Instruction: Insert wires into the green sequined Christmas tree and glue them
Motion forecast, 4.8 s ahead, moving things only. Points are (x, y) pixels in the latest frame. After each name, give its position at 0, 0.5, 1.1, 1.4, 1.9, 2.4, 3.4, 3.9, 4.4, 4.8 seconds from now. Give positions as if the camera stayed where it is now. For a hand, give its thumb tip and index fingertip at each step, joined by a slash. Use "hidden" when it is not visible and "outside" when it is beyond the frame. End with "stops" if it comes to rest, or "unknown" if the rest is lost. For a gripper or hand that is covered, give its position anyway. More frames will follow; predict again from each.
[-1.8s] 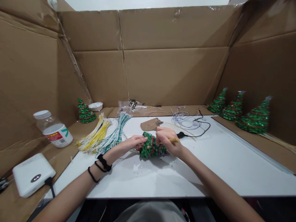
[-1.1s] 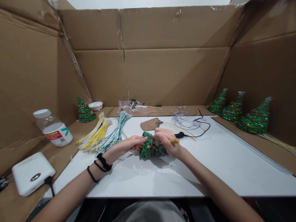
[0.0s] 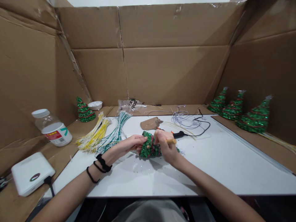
wooden-handled awl: (171, 141) (177, 164) (177, 162) (175, 161) (174, 145) (169, 138) (166, 135) (170, 137) (183, 126) (177, 122)
left hand: (149, 138)/(145, 146) (148, 138)/(141, 146) (148, 140)/(142, 145) (148, 140)/(144, 145) (148, 140)/(144, 146) (148, 139)/(143, 145) (147, 140)/(144, 145) (148, 139)/(142, 147) (139, 131)/(135, 133) (136, 127)/(135, 131)
right hand: (159, 133)/(160, 147) (166, 153)/(162, 160) (165, 153)/(161, 160) (163, 150)/(160, 158) (161, 135)/(159, 149) (156, 131)/(157, 146) (154, 129)/(156, 143) (157, 131)/(157, 145) (173, 116)/(166, 127) (170, 113)/(165, 117)

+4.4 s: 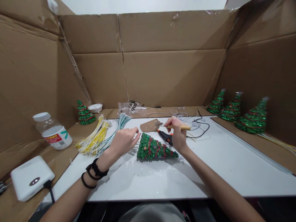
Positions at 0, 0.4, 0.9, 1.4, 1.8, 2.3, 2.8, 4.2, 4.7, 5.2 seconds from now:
wooden-handled awl: (183, 128) (177, 124) (173, 124) (171, 125) (166, 125) (182, 122) (182, 121) (170, 138) (194, 122) (188, 125)
thin yellow and white wire: hidden hidden hidden (186, 128) (156, 119) (153, 145) (154, 139) (153, 150) (167, 117) (160, 121)
left hand: (139, 133)/(136, 136) (137, 130)/(136, 134) (142, 134)/(140, 137) (140, 134)/(143, 135) (155, 119)/(158, 118) (172, 126)/(171, 136) (170, 125)/(167, 130) (168, 129)/(166, 133) (151, 124)/(151, 130) (142, 125)/(141, 129)
right hand: (173, 119)/(166, 129) (170, 116)/(165, 120) (174, 125)/(169, 123) (174, 125)/(170, 126) (157, 120)/(158, 123) (169, 118)/(167, 120) (168, 119)/(167, 122) (164, 127)/(168, 134) (190, 109)/(192, 119) (185, 112)/(188, 123)

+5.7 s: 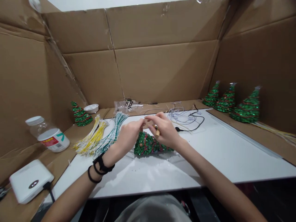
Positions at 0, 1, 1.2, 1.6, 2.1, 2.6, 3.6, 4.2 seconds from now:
green sequined Christmas tree: (149, 145) (148, 137) (148, 137) (145, 138) (144, 138) stops
wooden-handled awl: (157, 132) (160, 128) (159, 130) (158, 131) (156, 136) (156, 136) (157, 136) (156, 139)
thin yellow and white wire: (145, 123) (148, 128) (147, 129) (148, 130) (149, 129) (149, 129) hidden hidden
left hand: (140, 126)/(144, 127) (143, 127)/(146, 130) (141, 127)/(144, 130) (141, 127)/(145, 130) (140, 128)/(145, 132) (140, 129)/(143, 134) (141, 129)/(143, 136) (144, 139)/(142, 142)
right hand: (153, 125)/(149, 122) (152, 126)/(151, 129) (153, 131)/(152, 133) (154, 133)/(152, 135) (154, 134)/(154, 137) (153, 135)/(152, 138) (158, 137)/(148, 132) (153, 139)/(142, 134)

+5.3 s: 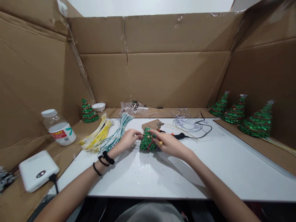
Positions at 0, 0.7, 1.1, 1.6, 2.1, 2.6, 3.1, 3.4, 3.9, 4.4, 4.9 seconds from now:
green sequined Christmas tree: (149, 141) (149, 138) (150, 137) (150, 137) (150, 137) (148, 135) (148, 133) (148, 134) (148, 135) (148, 134) (145, 136)
left hand: (141, 136)/(143, 140) (132, 130)/(133, 132) (133, 133)/(137, 136) (138, 134)/(142, 135) (134, 130)/(136, 133) (134, 128)/(135, 131) (130, 125)/(134, 126) (124, 129)/(132, 129) (131, 130)/(132, 131) (132, 131)/(133, 134) (140, 134)/(141, 138)
right hand: (159, 142)/(147, 132) (157, 141)/(148, 130) (161, 143)/(162, 146) (160, 142)/(161, 147) (162, 143)/(163, 147) (156, 138)/(156, 144) (157, 136)/(155, 141) (156, 136)/(154, 141) (155, 136)/(153, 141) (156, 136)/(153, 139) (153, 139)/(153, 144)

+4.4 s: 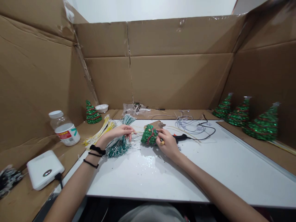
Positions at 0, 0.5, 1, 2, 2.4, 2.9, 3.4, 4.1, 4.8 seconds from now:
green sequined Christmas tree: (151, 136) (148, 137) (148, 138) (147, 136) (148, 138) (152, 143) (155, 145) (157, 147) (155, 146)
wooden-handled awl: (162, 142) (162, 145) (161, 145) (156, 146) (158, 143) (161, 136) (164, 133) (177, 132) hidden
black hot glue gun: (179, 138) (179, 138) (179, 138) (179, 138) (179, 138) (179, 138) (179, 138) (170, 131) (177, 142)
left hand: (135, 132)/(136, 135) (143, 135)/(144, 139) (145, 137)/(148, 138) (144, 134)/(145, 137) (147, 136)/(145, 141) (149, 141)/(145, 144) (152, 143)/(149, 147) (150, 143)/(147, 145) (149, 137)/(140, 141)
right hand: (158, 137)/(155, 141) (156, 140)/(155, 146) (155, 139)/(156, 146) (151, 138)/(151, 139) (154, 135)/(154, 140) (159, 136)/(162, 139) (160, 135)/(165, 139) (175, 135)/(170, 132) (176, 147)/(180, 147)

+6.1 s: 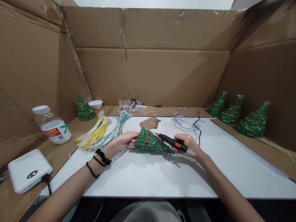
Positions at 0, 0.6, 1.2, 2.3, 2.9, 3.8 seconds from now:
wooden-handled awl: hidden hidden hidden (174, 133) (171, 135) (167, 137)
black hot glue gun: (171, 141) (171, 141) (171, 141) (166, 133) (171, 132) (171, 132)
left hand: (144, 136)/(136, 138) (144, 135)/(136, 138) (143, 135)/(136, 138) (142, 144)/(140, 144) (143, 144)/(144, 145) (144, 146)/(145, 145)
right hand: (170, 147)/(181, 147) (170, 147)/(181, 147) (170, 148)/(181, 147) (172, 134)/(166, 131) (158, 137)/(158, 138) (153, 137)/(156, 140)

